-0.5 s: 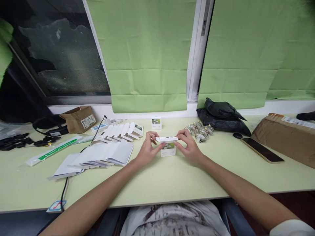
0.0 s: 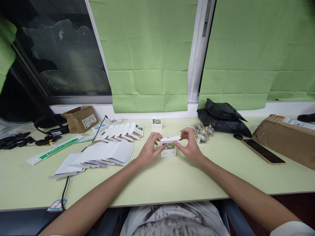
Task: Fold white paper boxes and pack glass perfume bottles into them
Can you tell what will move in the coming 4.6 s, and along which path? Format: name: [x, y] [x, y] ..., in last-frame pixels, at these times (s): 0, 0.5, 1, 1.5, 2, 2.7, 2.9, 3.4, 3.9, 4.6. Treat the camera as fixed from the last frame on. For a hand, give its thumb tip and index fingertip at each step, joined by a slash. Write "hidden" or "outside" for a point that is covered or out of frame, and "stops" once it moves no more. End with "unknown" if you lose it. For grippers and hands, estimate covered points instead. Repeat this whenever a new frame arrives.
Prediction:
left hand: [165, 145]/[164, 140] [165, 146]/[164, 140] [165, 149]/[166, 144] [172, 153]/[173, 141] [174, 160]/[172, 140] [174, 163]/[171, 140] [174, 163]/[171, 140] [175, 164]/[171, 140] [175, 163]/[169, 140] [169, 150]/[165, 138]
right hand: [176, 142]/[181, 132] [173, 146]/[177, 133] [180, 140]/[175, 139] [179, 140]/[174, 141] [176, 141]/[172, 138] [173, 144]/[173, 140] [173, 145]/[174, 140] [172, 146]/[173, 141] [171, 146]/[175, 142] [174, 146]/[168, 144]

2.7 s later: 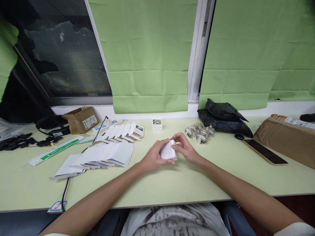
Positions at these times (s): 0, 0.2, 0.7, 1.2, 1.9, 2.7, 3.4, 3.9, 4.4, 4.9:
left hand: [174, 164]/[171, 140] [175, 164]/[171, 140] [175, 165]/[171, 141] [175, 164]/[170, 140] [170, 151]/[165, 139] [165, 147]/[167, 140] [164, 145]/[165, 138] [164, 144]/[166, 140] [164, 145]/[167, 141] [164, 146]/[167, 144]
right hand: [173, 145]/[174, 140] [173, 145]/[174, 140] [172, 147]/[174, 141] [172, 146]/[176, 143] [174, 146]/[169, 145] [174, 145]/[171, 136] [174, 144]/[172, 139] [175, 143]/[172, 141] [175, 143]/[172, 144] [175, 145]/[172, 146]

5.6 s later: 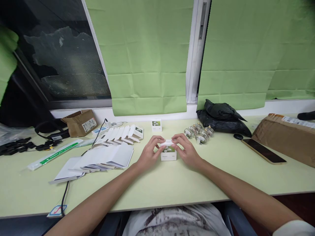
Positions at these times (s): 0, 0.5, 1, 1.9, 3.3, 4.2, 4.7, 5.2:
white printed paper box: [169, 151] [168, 149] [169, 147] [170, 129] [168, 126] stops
left hand: [164, 147]/[166, 143] [165, 147]/[165, 143] [165, 149]/[167, 141] [167, 131]/[169, 126] [163, 145]/[165, 141] [162, 152]/[164, 149] stops
right hand: [175, 145]/[172, 146] [171, 152]/[171, 143] [171, 153]/[172, 144] [173, 153]/[176, 147] [174, 151]/[176, 147] stops

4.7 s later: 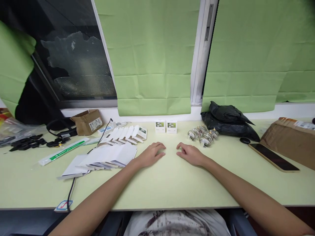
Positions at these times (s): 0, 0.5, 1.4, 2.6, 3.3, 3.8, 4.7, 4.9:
white printed paper box: [141, 133] [141, 133] [141, 133] [141, 133] [141, 133] [141, 134] [150, 138] [153, 141]
right hand: [178, 153]/[178, 150] [178, 153]/[178, 150] [179, 154]/[178, 150] [179, 154]/[178, 150] [182, 147]/[182, 147] stops

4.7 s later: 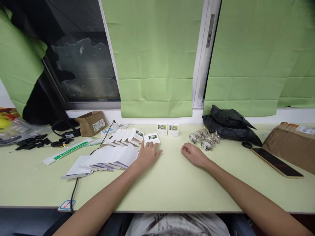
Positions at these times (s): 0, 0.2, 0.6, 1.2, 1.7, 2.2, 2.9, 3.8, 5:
white printed paper box: [152, 140] [155, 143] [168, 150] [173, 151] [174, 151] [171, 151] [172, 151] stops
left hand: [161, 150]/[160, 145] [166, 153]/[166, 149] [175, 164]/[180, 162] [168, 154]/[170, 150] [166, 153]/[171, 149] [159, 153]/[167, 151] [165, 154]/[169, 146] [168, 155]/[170, 149] [166, 156]/[172, 149]
right hand: [183, 151]/[183, 152] [183, 151]/[183, 152] [183, 150]/[182, 151] [182, 149]/[179, 145] [181, 149]/[179, 146] [180, 151]/[174, 148] [178, 159]/[174, 149] [177, 154]/[175, 147] [179, 156]/[173, 146]

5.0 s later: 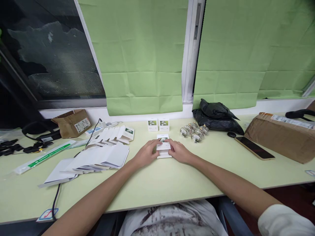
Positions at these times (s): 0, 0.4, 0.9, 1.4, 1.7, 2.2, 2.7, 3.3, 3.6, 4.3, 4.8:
white printed paper box: [163, 145] [164, 144] [164, 144] [163, 144] [163, 144] [164, 143] [163, 137] stops
left hand: [158, 152]/[163, 145] [160, 153]/[162, 143] [160, 149]/[163, 143] [161, 149]/[162, 145] [158, 145]/[160, 140] [158, 146]/[158, 144] [155, 143]/[157, 136] stops
right hand: [171, 151]/[164, 142] [168, 156]/[165, 141] [168, 149]/[165, 142] [167, 150]/[165, 143] [168, 150]/[165, 144] [170, 144]/[169, 144] [172, 140]/[170, 135] [172, 140]/[170, 134] [172, 143]/[170, 135] stops

